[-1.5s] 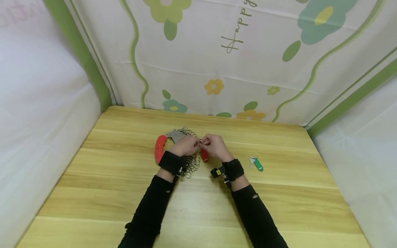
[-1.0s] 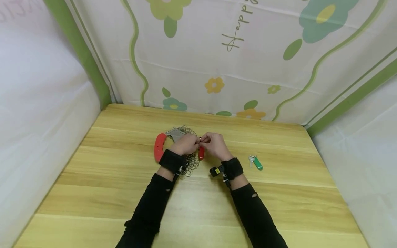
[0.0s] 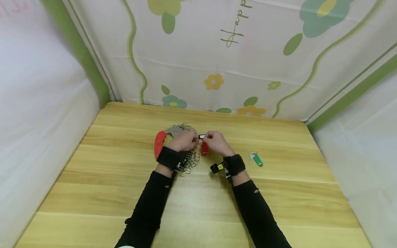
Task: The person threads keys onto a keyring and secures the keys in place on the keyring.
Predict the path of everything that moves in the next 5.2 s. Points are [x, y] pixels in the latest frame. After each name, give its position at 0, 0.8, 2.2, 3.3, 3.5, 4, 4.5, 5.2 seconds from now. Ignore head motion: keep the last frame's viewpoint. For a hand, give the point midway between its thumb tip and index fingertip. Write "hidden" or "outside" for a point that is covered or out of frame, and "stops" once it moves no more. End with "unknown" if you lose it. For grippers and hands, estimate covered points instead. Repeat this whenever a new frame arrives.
key with red tag: [204, 148] [200, 153] [202, 152] [201, 152] [202, 153] [197, 152] [197, 150] [198, 148]
right hand: [204, 140] [198, 145] [198, 145] [197, 146] [197, 146] [198, 145] stops

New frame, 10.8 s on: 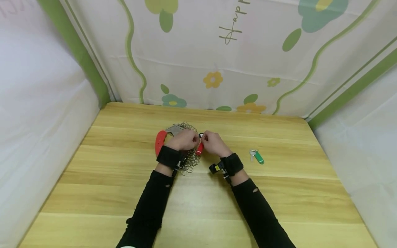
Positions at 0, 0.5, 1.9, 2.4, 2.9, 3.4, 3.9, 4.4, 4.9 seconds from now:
key with red tag: [200, 149] [200, 150] [210, 149] [205, 145] [210, 145] stops
key with blue tag: hidden hidden hidden hidden hidden [235, 166] [233, 168] [231, 164] [226, 157]
left hand: [195, 145] [196, 144] [196, 143] [194, 143] [191, 145] [192, 153] [197, 155] [200, 152] [200, 149]
right hand: [202, 141] [200, 142] [203, 143] [203, 144] [210, 140] [232, 158] [231, 166] [227, 159] [224, 150]

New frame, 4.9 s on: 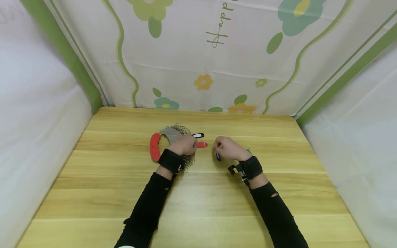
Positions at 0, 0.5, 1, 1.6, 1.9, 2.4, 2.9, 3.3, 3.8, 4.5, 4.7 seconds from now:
key with blue tag: [218, 156] [212, 145] [211, 145] [207, 145] stops
left hand: [192, 149] [197, 143] [200, 145] [196, 143] stops
right hand: [215, 149] [211, 139] [203, 140] [198, 138] [198, 141] stops

